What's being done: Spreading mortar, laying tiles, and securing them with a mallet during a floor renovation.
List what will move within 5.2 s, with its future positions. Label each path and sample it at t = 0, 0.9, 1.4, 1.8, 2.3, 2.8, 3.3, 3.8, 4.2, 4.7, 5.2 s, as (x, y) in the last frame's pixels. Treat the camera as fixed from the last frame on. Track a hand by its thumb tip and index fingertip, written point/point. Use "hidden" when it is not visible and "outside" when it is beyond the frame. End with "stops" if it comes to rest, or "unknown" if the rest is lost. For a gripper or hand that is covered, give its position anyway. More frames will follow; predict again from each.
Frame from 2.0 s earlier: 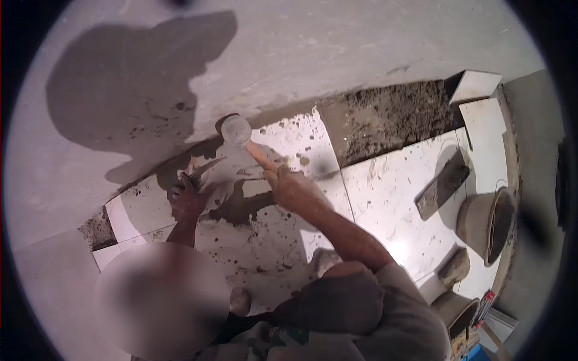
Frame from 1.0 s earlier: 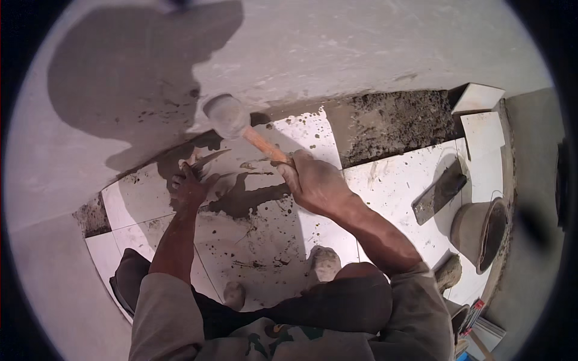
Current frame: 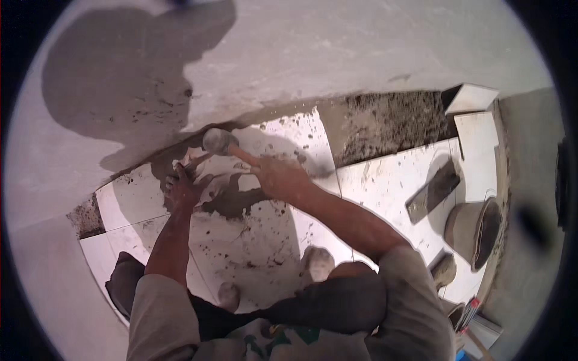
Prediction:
rubber mallet with wooden handle: (235, 151) (332, 205) (368, 228) (341, 175) (259, 139) (275, 150) (276, 159) (273, 167) (272, 169) (290, 164) (319, 168)
left hand: (211, 179)/(175, 162) (210, 177)/(177, 162) (203, 187)/(174, 180) (206, 175)/(172, 168) (204, 182)/(169, 176) (210, 179)/(174, 178) (207, 180)/(174, 179) (205, 169)/(173, 155) (204, 166)/(170, 156) (200, 168)/(167, 155) (198, 166)/(165, 155)
right hand: (254, 171)/(253, 155) (335, 232)/(338, 234) (365, 250)/(362, 259) (342, 209)/(350, 207) (271, 167)/(276, 160) (283, 162)/(285, 181) (285, 174)/(288, 191) (282, 183)/(287, 196) (281, 184)/(287, 197) (293, 192)/(295, 180) (321, 185)/(323, 196)

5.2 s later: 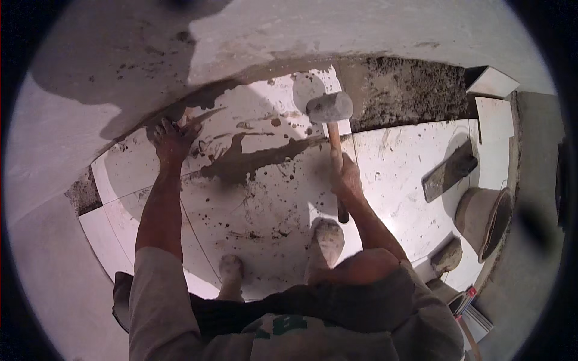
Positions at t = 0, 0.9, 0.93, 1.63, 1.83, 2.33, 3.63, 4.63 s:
rubber mallet with wooden handle: (333, 132) (356, 130) (355, 129) (350, 133) (346, 133) (311, 112) (242, 134) (223, 149)
left hand: (197, 128)/(162, 118) (201, 131)/(168, 127) (201, 132)/(168, 129) (203, 155)/(177, 159) stops
right hand: (335, 150)/(336, 163) (351, 151)/(346, 166) (351, 150)/(346, 165) (350, 151)/(345, 167) (346, 151)/(346, 165) (322, 146)/(313, 160) (251, 166)/(262, 160) (241, 173)/(254, 162)

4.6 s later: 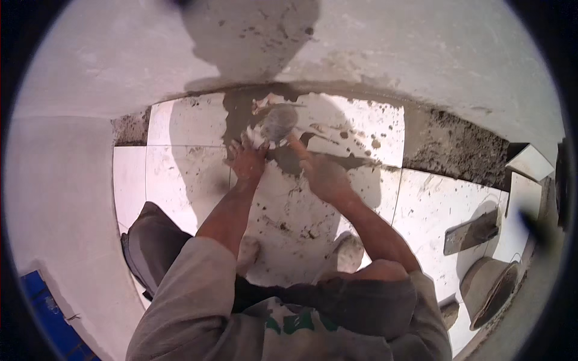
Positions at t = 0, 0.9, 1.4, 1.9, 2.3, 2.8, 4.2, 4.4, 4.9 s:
rubber mallet with wooden handle: (292, 139) (402, 241) (409, 264) (407, 266) (401, 283) (409, 302) (403, 268) stops
dirty yellow sponge: (449, 313) (449, 313) (449, 313) (449, 313) (449, 313) (449, 313) (432, 283) (425, 284) (447, 280)
left hand: (267, 142)/(241, 133) (305, 148)/(288, 129) (314, 167)/(301, 145) (346, 186)/(342, 160) (359, 188)/(359, 163) (362, 178)/(365, 160) (343, 161)/(344, 138) (336, 170)/(348, 145) (263, 128)/(259, 89)
right hand: (300, 165)/(313, 161) (385, 259)/(382, 262) (391, 278)/(390, 282) (388, 277)/(388, 282) (384, 294)/(384, 301) (391, 273)/(389, 275) (412, 289)/(430, 290) (416, 281)/(430, 281) (446, 277)/(452, 274)

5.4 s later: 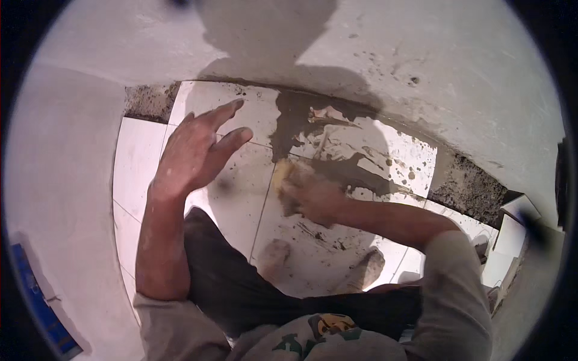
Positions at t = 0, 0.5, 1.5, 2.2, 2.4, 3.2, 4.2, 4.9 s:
dirty yellow sponge: (291, 183) (326, 119) (349, 123) (451, 169) (440, 177) (399, 165) (462, 165) (313, 111)
left hand: (246, 133)/(235, 102) (236, 157)/(227, 124) (343, 153)/(327, 114) (344, 168)/(328, 130) (329, 167)/(313, 129) (344, 154)/(328, 117) (341, 181)/(328, 142) (314, 177)/(303, 138)
right hand: (296, 211)/(287, 188) (319, 126)/(326, 103) (341, 131)/(343, 122) (448, 163)/(451, 156) (425, 171)/(432, 153) (390, 176)/(392, 168) (453, 166)/(457, 156) (307, 119)/(309, 113)

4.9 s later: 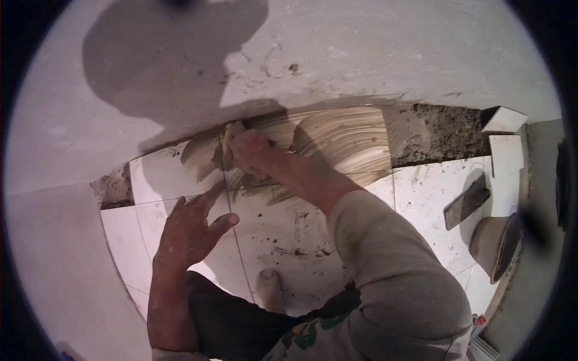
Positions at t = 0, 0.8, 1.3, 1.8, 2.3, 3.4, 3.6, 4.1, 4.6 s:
dirty yellow sponge: (233, 144) (463, 127) (457, 163) (462, 248) (459, 255) (471, 262) (471, 262) (471, 262) hidden
left hand: (238, 220)/(219, 186) (276, 198)/(267, 164) (347, 228)/(344, 193) (358, 210)/(354, 181) (418, 217)/(414, 189) (491, 255)/(490, 244) (499, 251)/(496, 243) (500, 209)/(497, 199) (499, 216)/(491, 206)
right hand: (240, 150)/(240, 143) (462, 117)/(466, 107) (460, 151)/(464, 142) (468, 236)/(471, 228) (454, 263)/(464, 253) (420, 304)/(420, 307) (463, 297)/(465, 300) (503, 251)/(506, 253) (497, 249)/(498, 245)

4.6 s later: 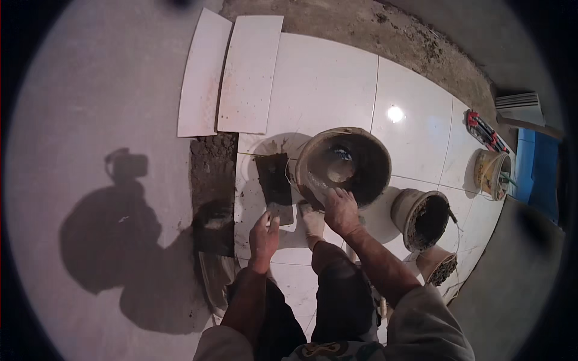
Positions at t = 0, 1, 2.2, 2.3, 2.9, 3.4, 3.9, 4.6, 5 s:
white rectangular cut tile: (250, 74) (250, 74) (250, 74) (250, 74) (250, 74) (250, 74) (260, 78) outside outside
right hand: (326, 205)/(327, 193) (420, 216)/(422, 211) (452, 112)/(450, 110) (460, 103)/(458, 100) (470, 53)/(471, 59) (351, 5)/(350, 4) (270, 32)/(279, 28) unknown

